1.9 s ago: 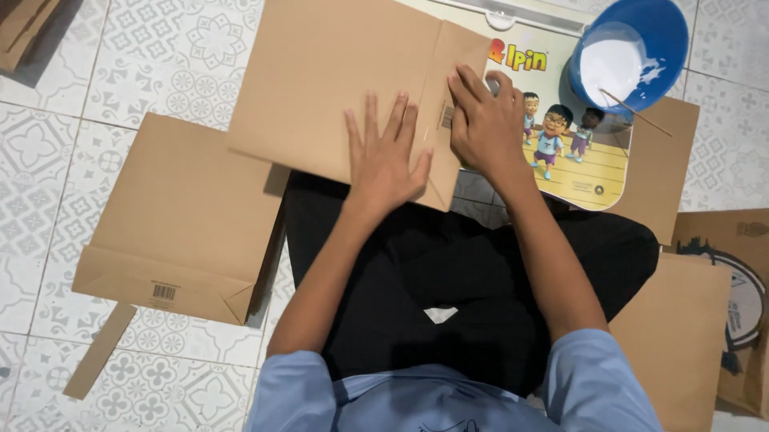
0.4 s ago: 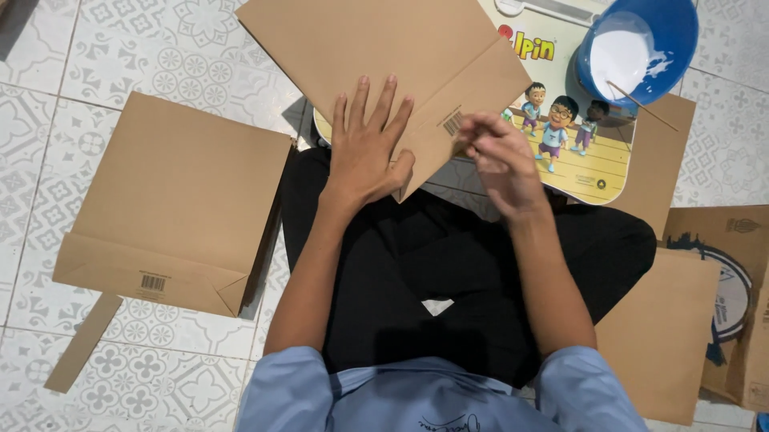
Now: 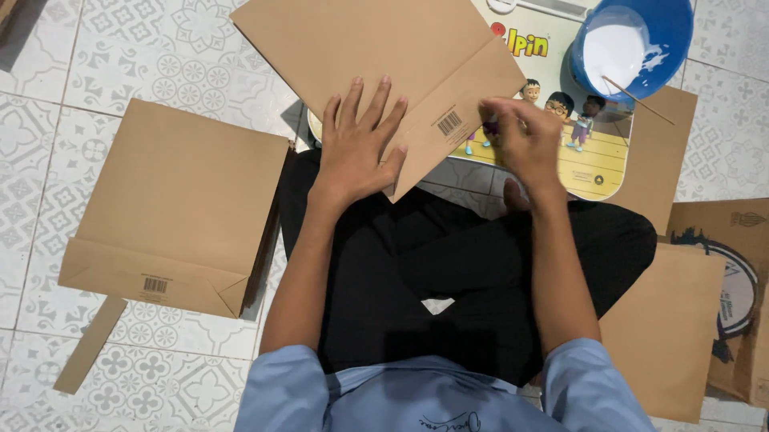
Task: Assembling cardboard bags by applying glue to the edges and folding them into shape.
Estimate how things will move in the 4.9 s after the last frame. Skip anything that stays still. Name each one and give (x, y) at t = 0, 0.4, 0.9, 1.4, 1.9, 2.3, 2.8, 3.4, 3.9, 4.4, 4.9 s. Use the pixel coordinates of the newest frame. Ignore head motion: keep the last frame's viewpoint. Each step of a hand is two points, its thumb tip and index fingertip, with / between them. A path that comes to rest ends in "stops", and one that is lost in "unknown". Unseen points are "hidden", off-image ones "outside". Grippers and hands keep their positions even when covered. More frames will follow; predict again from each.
brown paper bag: (379, 60) (376, 61) (372, 62) (377, 55) (404, 44) (409, 44) (410, 48) (409, 50) (402, 51) (390, 46) (383, 46)
left hand: (399, 149)/(400, 98) (397, 154)/(400, 97) (398, 128)/(397, 95) (391, 130)/(392, 101) (378, 95)/(379, 86) (423, 125)/(424, 109) (431, 127)/(422, 109) (431, 125)/(424, 107) (420, 137)/(429, 111) (401, 158)/(395, 144) (390, 155)/(394, 138)
right hand: (496, 107)/(487, 104) (434, 141)/(423, 115) (487, 113)/(478, 96) (493, 113)/(491, 89) (454, 139)/(454, 124) (424, 156)/(422, 133) (459, 175)/(458, 149) (433, 155)/(437, 123) (467, 165)/(465, 138) (466, 114)/(478, 89) (402, 132)/(390, 113)

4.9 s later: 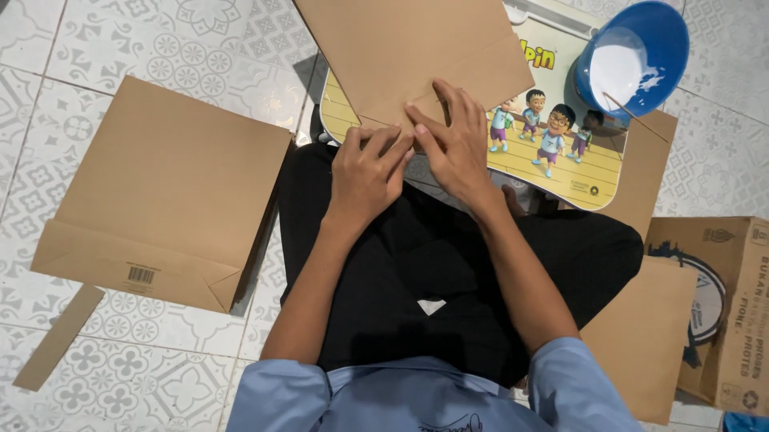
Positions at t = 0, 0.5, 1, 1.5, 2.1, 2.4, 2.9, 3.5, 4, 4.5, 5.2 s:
brown paper bag: (406, 38) (407, 38) (411, 33) (414, 36) (418, 35) (450, 56) (472, 66) (476, 63) (480, 65) (480, 58) (480, 53)
left hand: (404, 152)/(410, 135) (410, 154)/(412, 139) (409, 152)/(414, 138) (413, 153)/(412, 140) (413, 150)/(415, 140) (387, 159)/(399, 148) (410, 163)/(408, 154) stops
right hand: (418, 129)/(406, 108) (453, 108)/(463, 79) (416, 135)/(400, 113) (482, 100)/(493, 70) (430, 138)/(412, 100) (489, 131)/(485, 113) (442, 134)/(423, 126) (431, 143)/(406, 122) (467, 143)/(447, 130) (464, 164)/(449, 134) (478, 148)/(483, 115)

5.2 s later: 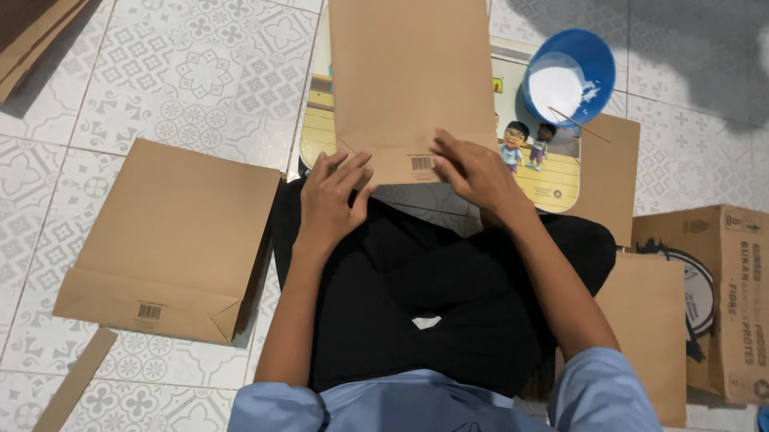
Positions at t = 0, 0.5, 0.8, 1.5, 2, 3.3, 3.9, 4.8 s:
brown paper bag: (413, 82) (442, 96) (468, 109) (286, 220) (152, 313) (195, 242) (269, 209) (269, 209)
left hand: (377, 185)/(371, 172) (369, 178)/(375, 175) (404, 201)/(402, 182) (281, 266)/(287, 237) (138, 334)/(120, 303) (148, 290)/(127, 290) (411, 202)/(410, 207) (665, 248)/(635, 253)
right hand: (436, 165)/(437, 135) (475, 180)/(489, 166) (522, 200)/(536, 190) (373, 251)/(373, 219) (260, 335)/(252, 302) (294, 334)/(293, 325) (529, 228)/(525, 230) (615, 228)/(667, 220)

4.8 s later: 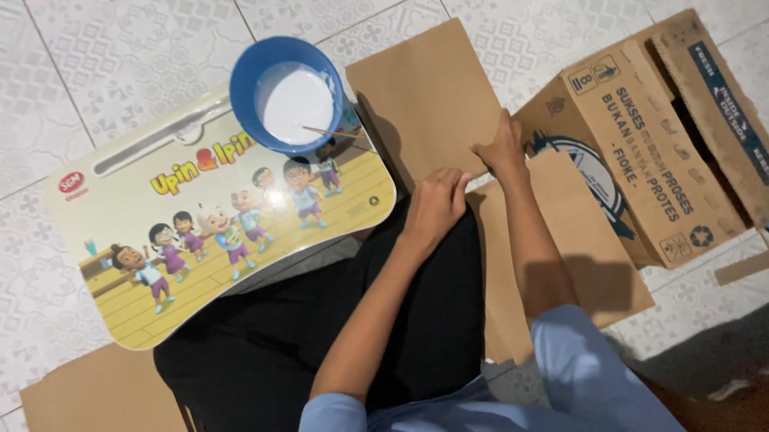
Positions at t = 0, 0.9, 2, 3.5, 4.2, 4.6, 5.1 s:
brown paper bag: (427, 106) (441, 86) (493, 17) (257, 212) (244, 218) (255, 225) (243, 193)
left hand: (469, 173)/(456, 191) (459, 180)/(461, 177) (459, 185)/(441, 194) (264, 282)/(243, 292) (253, 289)/(219, 313) (244, 313)/(224, 325) (212, 313)/(171, 313)
right hand: (472, 148)/(505, 110) (491, 111)/(501, 118) (536, 66)/(548, 47) (331, 200)/(336, 188) (341, 196)/(347, 194) (341, 266)/(336, 227) (343, 226)/(337, 201)

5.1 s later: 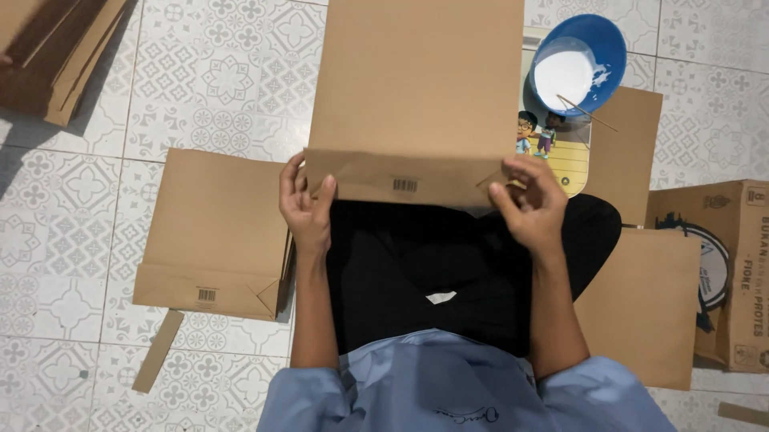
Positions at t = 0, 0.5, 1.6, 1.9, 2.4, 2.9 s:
brown paper bag: (416, 96) (429, 70) (415, 63) (414, 60) stops
left hand: (336, 177)/(301, 153) (394, 147)/(374, 125) (394, 156)/(385, 124) (400, 154)/(387, 125) (405, 111)/(397, 85) (408, 114)/(404, 85)
right hand: (490, 185)/(506, 160) (460, 155)/(481, 132) (443, 121)/(450, 91) (432, 114)/(440, 84) (428, 114)/(435, 82) (420, 119)/(418, 93)

